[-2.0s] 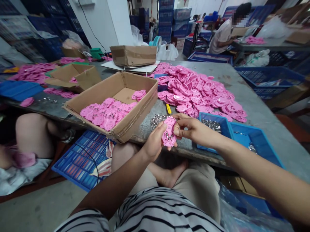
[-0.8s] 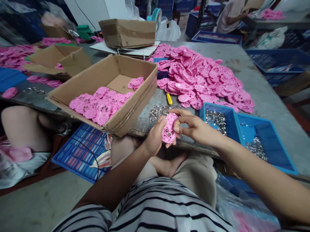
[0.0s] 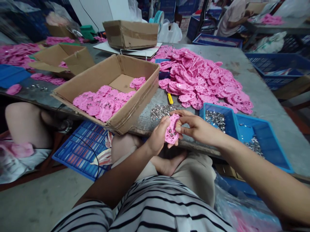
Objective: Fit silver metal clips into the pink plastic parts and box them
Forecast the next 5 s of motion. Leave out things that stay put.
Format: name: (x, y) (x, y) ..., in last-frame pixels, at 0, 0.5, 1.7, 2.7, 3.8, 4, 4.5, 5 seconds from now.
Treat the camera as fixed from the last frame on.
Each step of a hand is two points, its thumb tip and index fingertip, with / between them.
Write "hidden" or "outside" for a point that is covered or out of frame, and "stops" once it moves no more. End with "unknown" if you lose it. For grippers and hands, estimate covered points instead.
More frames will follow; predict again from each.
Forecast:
pink plastic part: (172, 129) (174, 128) (120, 42) (137, 81) stops
left hand: (174, 115)/(177, 121) (176, 116)/(178, 122) (127, 51)/(125, 39) (134, 76)/(133, 79) (158, 53)/(157, 50) (168, 84)/(168, 82) (169, 86)/(167, 82) (168, 90)/(167, 81)
right hand: (175, 127)/(180, 135) (176, 128)/(181, 133) (135, 125)/(139, 127) (141, 136)/(141, 135) (138, 135)/(139, 134) (138, 135)/(139, 134) (142, 135)/(138, 134) (139, 117)/(142, 119)

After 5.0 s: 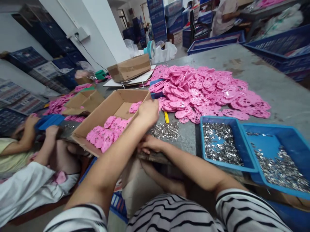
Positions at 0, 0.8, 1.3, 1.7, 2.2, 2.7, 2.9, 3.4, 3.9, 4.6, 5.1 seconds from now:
pink plastic part: (159, 106) (157, 147) (156, 147) (157, 148) (157, 148) (157, 148) (157, 148) (156, 148) (161, 170) (170, 177) (176, 182)
yellow-handled screwdriver: (167, 117) (165, 118) (155, 115) stops
left hand: (156, 115)/(155, 105) (161, 149)/(161, 142) (160, 148)/(161, 143) (160, 149)/(161, 143) (160, 149)/(161, 143) (160, 149)/(161, 142) (160, 149)/(161, 143) (159, 150)/(159, 143) (167, 177)/(169, 171) unknown
right hand: (133, 146)/(137, 146) (163, 120)/(165, 121) (161, 116)/(159, 116) (172, 128)/(166, 128) (181, 126)/(175, 125) (184, 126)/(179, 127) (188, 126)/(183, 126) (177, 137)/(168, 129) (191, 144)/(186, 135) (220, 152)/(216, 148) (190, 157)/(188, 155)

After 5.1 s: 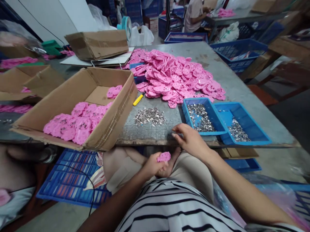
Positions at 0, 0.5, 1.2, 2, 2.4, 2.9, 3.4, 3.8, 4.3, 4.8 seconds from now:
pink plastic part: (164, 157) (159, 151) (154, 136) (158, 138) (160, 140) (160, 143) (161, 144) (160, 144) (160, 144) (156, 139)
small silver metal clip: hidden (167, 123) (164, 133) (164, 140) (169, 137) (167, 139) (165, 138) (166, 137) (164, 138) (161, 142)
left hand: (168, 163)/(166, 161) (166, 154)/(163, 156) (153, 135)/(157, 134) (158, 137)/(161, 136) (163, 144)/(161, 130) (169, 151)/(161, 138) (169, 151)/(163, 139) (169, 150)/(163, 138) (168, 150)/(163, 138) (157, 143)/(153, 126)
right hand: (177, 132)/(175, 131) (168, 125)/(166, 124) (164, 132)/(167, 133) (164, 137)/(167, 141) (168, 137)/(170, 141) (167, 139)/(169, 144) (165, 139)/(168, 145) (166, 139)/(170, 145) (163, 139)/(167, 143) (170, 131)/(171, 133)

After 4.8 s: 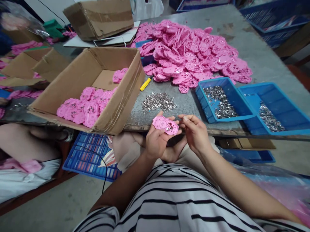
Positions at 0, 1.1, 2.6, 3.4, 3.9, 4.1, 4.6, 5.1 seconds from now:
pink plastic part: (165, 125) (159, 126) (159, 122) (161, 120) (162, 120) (162, 120) (160, 121) (160, 123)
small silver metal clip: (170, 128) (163, 129) hidden hidden hidden hidden hidden hidden
small silver metal clip: hidden (177, 104) (172, 122) (170, 121) (168, 123) (168, 123) (168, 122) (164, 126)
left hand: (166, 129)/(162, 111) (162, 128)/(160, 120) (171, 119)/(160, 116) (140, 119)/(160, 106) (144, 122)/(162, 107) (147, 123)/(163, 107) (144, 122)/(161, 107) (148, 115)/(159, 111)
right hand: (182, 117)/(182, 120) (177, 103)/(180, 106) (170, 119)/(175, 123) (170, 122)/(172, 127) (169, 122)/(171, 127) (169, 122)/(171, 127) (168, 121)/(171, 126) (175, 104)/(176, 107)

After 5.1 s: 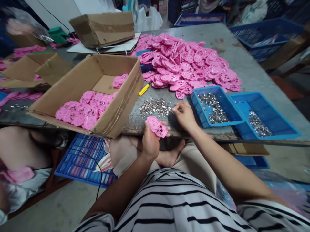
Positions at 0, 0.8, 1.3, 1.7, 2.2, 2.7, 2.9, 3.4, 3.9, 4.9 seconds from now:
pink plastic part: (156, 126) (159, 126) (160, 128) (158, 130) (170, 130) (167, 136) (162, 131) (162, 136) (160, 138) (158, 135)
small silver metal clip: hidden hidden hidden (240, 112) (183, 128) (177, 139) (179, 133) (179, 135) (168, 141) (162, 137)
left hand: (146, 118)/(156, 115) (151, 120)/(160, 118) (153, 121)/(160, 119) (151, 123)/(159, 121) (182, 131)/(173, 122) (181, 137)/(172, 126) (178, 136)/(167, 125) (158, 128)/(165, 125) (145, 132)/(162, 122) (146, 124)/(161, 125)
right hand: (171, 108)/(173, 111) (205, 113)/(202, 115) (219, 111)/(216, 110) (245, 111)/(242, 112) (184, 127)/(188, 128) (178, 138)/(179, 138) (180, 135)/(179, 133) (179, 135)/(181, 138) (168, 140)/(173, 146) (185, 126)/(188, 127)

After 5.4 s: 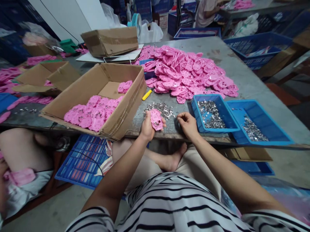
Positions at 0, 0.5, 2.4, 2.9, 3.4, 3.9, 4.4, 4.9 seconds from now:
left hand: (146, 107)/(160, 113) (145, 107)/(157, 112) (148, 108)/(158, 113) (148, 109)/(159, 113) (149, 108)/(160, 112) (157, 114)/(159, 113) (162, 119)/(158, 113) (161, 117)/(160, 111)
right hand: (178, 118)/(178, 118) (178, 118)/(177, 119) (213, 164)/(206, 170) (201, 173)/(208, 180) (194, 166)/(194, 168) (182, 115)/(180, 116) (179, 112)/(177, 111) (173, 107)/(171, 107)

